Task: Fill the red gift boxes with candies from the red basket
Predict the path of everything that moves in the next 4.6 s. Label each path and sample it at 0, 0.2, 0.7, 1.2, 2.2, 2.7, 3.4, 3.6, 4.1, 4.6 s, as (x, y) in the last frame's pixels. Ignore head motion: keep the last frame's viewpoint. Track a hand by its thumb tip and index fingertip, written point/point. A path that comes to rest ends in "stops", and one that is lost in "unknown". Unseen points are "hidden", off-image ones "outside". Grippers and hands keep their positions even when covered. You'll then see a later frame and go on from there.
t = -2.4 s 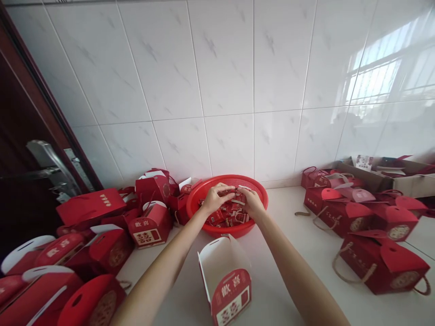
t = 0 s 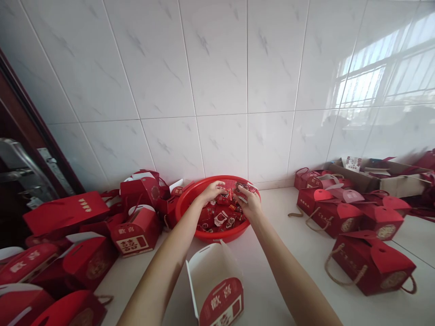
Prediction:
left hand: (227, 186)/(227, 184) (227, 184)/(226, 182) (231, 197)/(230, 196) (234, 228)/(239, 221) (236, 217)/(242, 217) (233, 191)/(230, 200) unknown
right hand: (237, 186)/(241, 185) (237, 186)/(241, 186) (240, 186)/(243, 185) (240, 186)/(243, 186) (244, 186)/(247, 185) (243, 184)/(245, 184) (225, 195)/(227, 193) (227, 193)/(230, 189) (236, 187)/(240, 187) (236, 187)/(240, 187)

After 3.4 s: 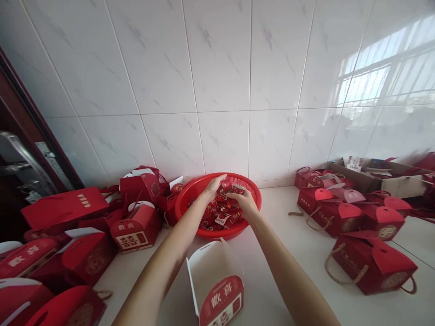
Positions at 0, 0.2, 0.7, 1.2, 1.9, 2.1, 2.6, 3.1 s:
handful of red wrapped candies: (238, 192) (239, 189) (244, 190) (245, 189) (243, 189) (241, 188) (242, 187) (236, 182)
right hand: (226, 193)/(228, 190) (228, 190)/(231, 187) (237, 185)/(241, 185) (237, 185)/(241, 185) (238, 186)/(242, 186) (237, 186)/(241, 185) (237, 186)/(241, 184) (236, 183)/(238, 180)

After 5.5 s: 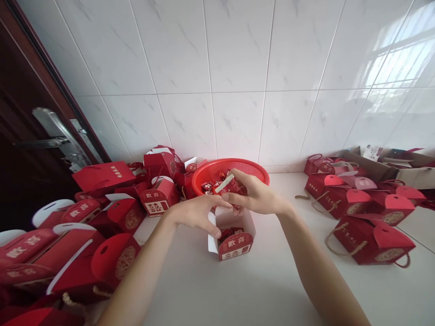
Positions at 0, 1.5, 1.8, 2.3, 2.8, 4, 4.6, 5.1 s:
red gift box with cream label and arched flaps: (232, 234) (237, 228) (239, 227) (240, 231) (242, 238) (256, 231) (265, 228) (397, 187)
left hand: (222, 236)/(234, 215) (236, 212)/(239, 199) (248, 209)/(246, 194) (240, 194)/(246, 189) (250, 208)/(246, 213) (258, 220)/(259, 207) (257, 219)/(263, 209) (255, 219)/(257, 209)
right hand: (223, 198)/(226, 195) (244, 251)/(250, 254) (246, 244)/(245, 229) (253, 242)/(246, 223) (259, 233)/(251, 223) (253, 234)/(260, 209) (257, 232)/(261, 212) (389, 187)/(415, 172)

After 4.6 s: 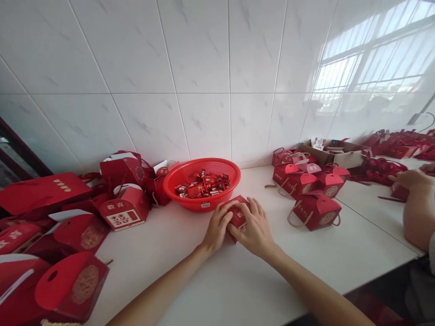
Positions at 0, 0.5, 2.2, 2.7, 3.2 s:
red gift box with cream label and arched flaps: (238, 218) (319, 167) (346, 198) stops
short piece of tan rope: (271, 186) (271, 186) (253, 187) (294, 174) hidden
left hand: (230, 212)/(236, 202) (229, 212)/(231, 204) (241, 224)/(244, 219) stops
right hand: (231, 224)/(234, 205) (316, 169)/(331, 156) (254, 189)/(255, 190) (299, 171)/(310, 169) (324, 130)/(324, 133)

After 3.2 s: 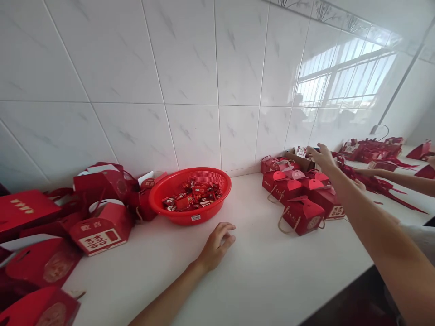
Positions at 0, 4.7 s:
red gift box with gold emblem and rope handles: (41, 311) (197, 251)
left hand: (234, 236)/(237, 230) (195, 261)/(200, 231)
right hand: (303, 141)/(304, 143) (217, 245)/(206, 224)

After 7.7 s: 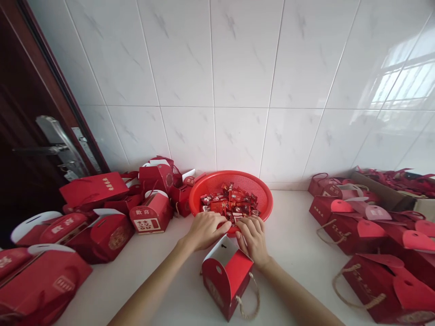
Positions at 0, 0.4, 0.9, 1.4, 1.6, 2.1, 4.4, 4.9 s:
left hand: (230, 222)/(225, 231) (230, 221)/(224, 231) (230, 220)/(228, 225) (227, 216)/(230, 215) (208, 201)/(212, 197) (163, 199)/(166, 198) (219, 226)/(223, 219) unknown
right hand: (239, 232)/(233, 225) (239, 231)/(233, 223) (240, 230)/(235, 217) (241, 232)/(238, 215) (242, 232)/(239, 216) (242, 232)/(239, 216) (251, 247)/(235, 233) (258, 216)/(250, 212)

